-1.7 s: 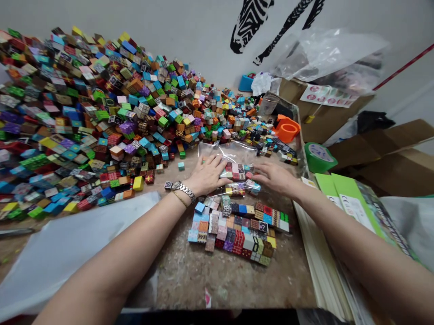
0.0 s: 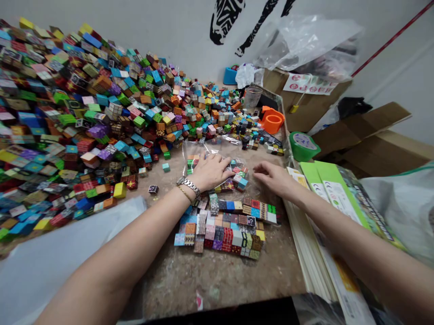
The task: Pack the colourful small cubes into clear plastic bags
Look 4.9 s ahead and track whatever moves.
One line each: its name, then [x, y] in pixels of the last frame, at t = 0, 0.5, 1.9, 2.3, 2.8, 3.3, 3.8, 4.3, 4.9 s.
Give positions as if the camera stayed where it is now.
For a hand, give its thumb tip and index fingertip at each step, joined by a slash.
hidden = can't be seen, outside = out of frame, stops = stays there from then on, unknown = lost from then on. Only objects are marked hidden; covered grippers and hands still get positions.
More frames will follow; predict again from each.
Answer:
right hand: [253, 173]/[253, 172] [256, 183]/[250, 178] [250, 174]/[244, 172] [247, 175]/[241, 164] [247, 176]/[243, 169] [244, 171]/[242, 168] [244, 174]/[240, 160] [245, 186]/[236, 165] [233, 157]/[233, 161]

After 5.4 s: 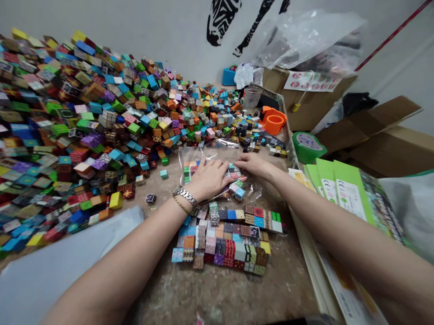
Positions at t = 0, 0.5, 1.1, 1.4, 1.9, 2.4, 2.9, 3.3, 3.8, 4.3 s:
right hand: [235, 164]/[238, 167] [237, 168]/[237, 170] [252, 170]/[250, 173] [255, 187]/[253, 188] [255, 191]/[255, 192] [253, 190]/[246, 181] [252, 190]/[238, 175] [250, 189]/[233, 179] [252, 188]/[238, 184] [249, 191]/[238, 177]

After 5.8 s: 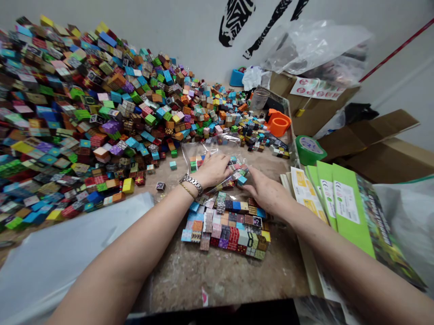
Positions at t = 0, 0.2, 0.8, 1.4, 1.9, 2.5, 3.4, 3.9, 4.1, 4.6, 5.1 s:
right hand: [244, 184]/[244, 167] [246, 184]/[242, 169] [243, 183]/[243, 171] [242, 185]/[237, 173] [242, 185]/[239, 168] [257, 172]/[255, 165] [250, 173]/[244, 163] [250, 185]/[250, 184] [243, 183]/[246, 179] [248, 178]/[256, 180] [252, 177]/[251, 178]

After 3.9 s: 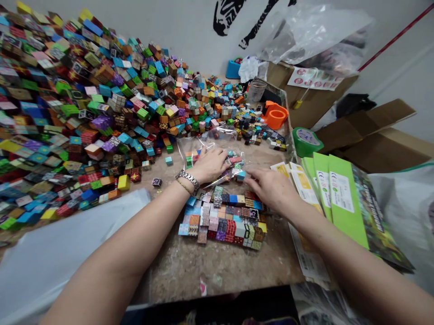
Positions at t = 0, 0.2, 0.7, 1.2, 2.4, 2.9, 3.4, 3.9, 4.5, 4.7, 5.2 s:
right hand: [246, 178]/[246, 177] [239, 176]/[242, 173] [244, 171]/[252, 173] [248, 170]/[247, 172] [245, 177]/[241, 164] [244, 177]/[240, 165] [243, 175]/[242, 161] [244, 171]/[241, 161] [245, 171]/[240, 162] [250, 171]/[250, 171] [245, 160]/[245, 159]

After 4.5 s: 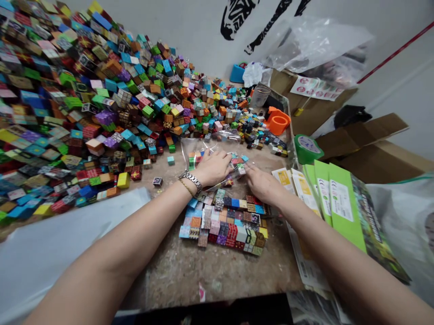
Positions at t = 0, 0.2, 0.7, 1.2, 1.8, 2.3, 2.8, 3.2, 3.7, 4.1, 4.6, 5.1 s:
right hand: [247, 174]/[243, 166] [253, 175]/[252, 175] [248, 164]/[247, 162] [244, 160]/[248, 157] [246, 160]/[246, 158] [248, 161]/[246, 154] [247, 160]/[244, 158] [246, 159]/[243, 160] [249, 166]/[248, 159] [260, 186]/[257, 187] [254, 178]/[247, 177] [255, 180]/[246, 174]

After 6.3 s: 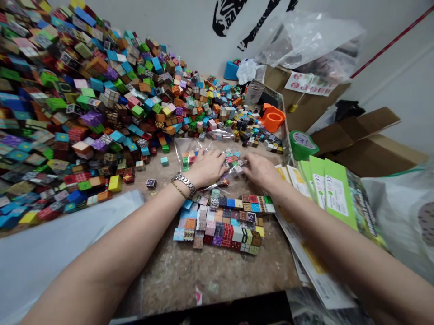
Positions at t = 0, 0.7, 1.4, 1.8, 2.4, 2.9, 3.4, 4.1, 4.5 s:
right hand: [244, 166]/[244, 162] [244, 160]/[244, 161] [241, 161]/[238, 156] [240, 161]/[237, 153] [241, 161]/[239, 153] [239, 161]/[236, 156] [242, 166]/[236, 147] [247, 169]/[246, 166] [247, 184]/[239, 170]

